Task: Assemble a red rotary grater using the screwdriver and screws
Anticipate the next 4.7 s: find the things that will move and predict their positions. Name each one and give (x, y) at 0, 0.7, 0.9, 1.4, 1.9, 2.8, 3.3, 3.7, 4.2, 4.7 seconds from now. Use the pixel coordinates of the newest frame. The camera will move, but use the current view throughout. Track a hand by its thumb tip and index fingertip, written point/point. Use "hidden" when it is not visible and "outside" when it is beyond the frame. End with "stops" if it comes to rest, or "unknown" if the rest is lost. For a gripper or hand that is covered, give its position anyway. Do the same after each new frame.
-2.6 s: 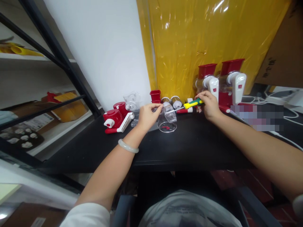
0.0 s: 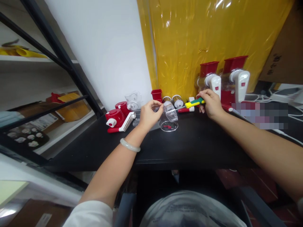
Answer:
right hand: (198, 92)/(200, 97) (201, 98)/(199, 96) (201, 98)/(199, 96) (198, 94)/(199, 96) (201, 97)/(199, 95) (200, 96)/(199, 96) (199, 94)/(199, 96) (203, 90)/(198, 97) (201, 97)/(199, 96) (199, 95)/(200, 96)

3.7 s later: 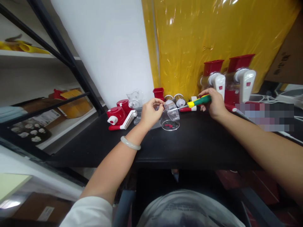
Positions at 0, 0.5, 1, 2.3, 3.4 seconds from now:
left hand: (161, 105)/(163, 104) (165, 104)/(164, 103) (164, 103)/(164, 103) (161, 100)/(164, 102) (160, 103)/(160, 94)
right hand: (207, 89)/(202, 96) (204, 96)/(202, 95) (202, 94)/(203, 95) (203, 90)/(202, 96) (205, 91)/(202, 93)

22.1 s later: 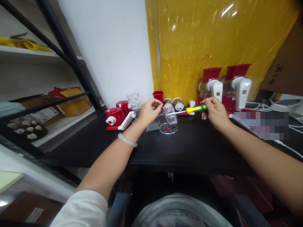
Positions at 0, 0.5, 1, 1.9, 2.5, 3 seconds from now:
right hand: (204, 99)/(203, 104) (204, 106)/(204, 102) (203, 103)/(204, 102) (203, 100)/(203, 104) (204, 105)/(203, 103) (203, 102)/(202, 104)

